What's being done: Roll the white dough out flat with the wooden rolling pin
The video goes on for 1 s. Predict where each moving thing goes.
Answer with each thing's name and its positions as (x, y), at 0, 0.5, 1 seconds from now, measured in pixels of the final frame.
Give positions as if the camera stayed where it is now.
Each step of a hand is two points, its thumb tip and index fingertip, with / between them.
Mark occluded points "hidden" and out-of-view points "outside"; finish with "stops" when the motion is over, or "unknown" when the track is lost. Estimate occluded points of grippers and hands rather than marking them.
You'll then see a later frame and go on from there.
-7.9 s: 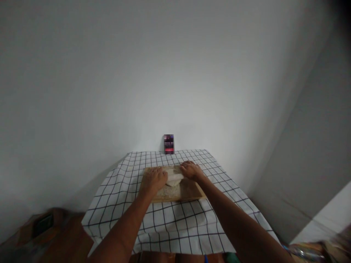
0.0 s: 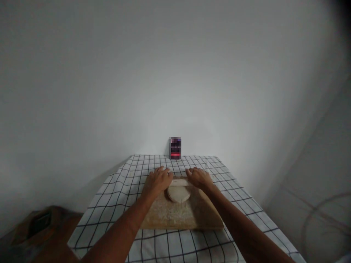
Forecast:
right hand: (187, 170)/(189, 176) (187, 172)/(187, 174) (192, 182)/(191, 185)

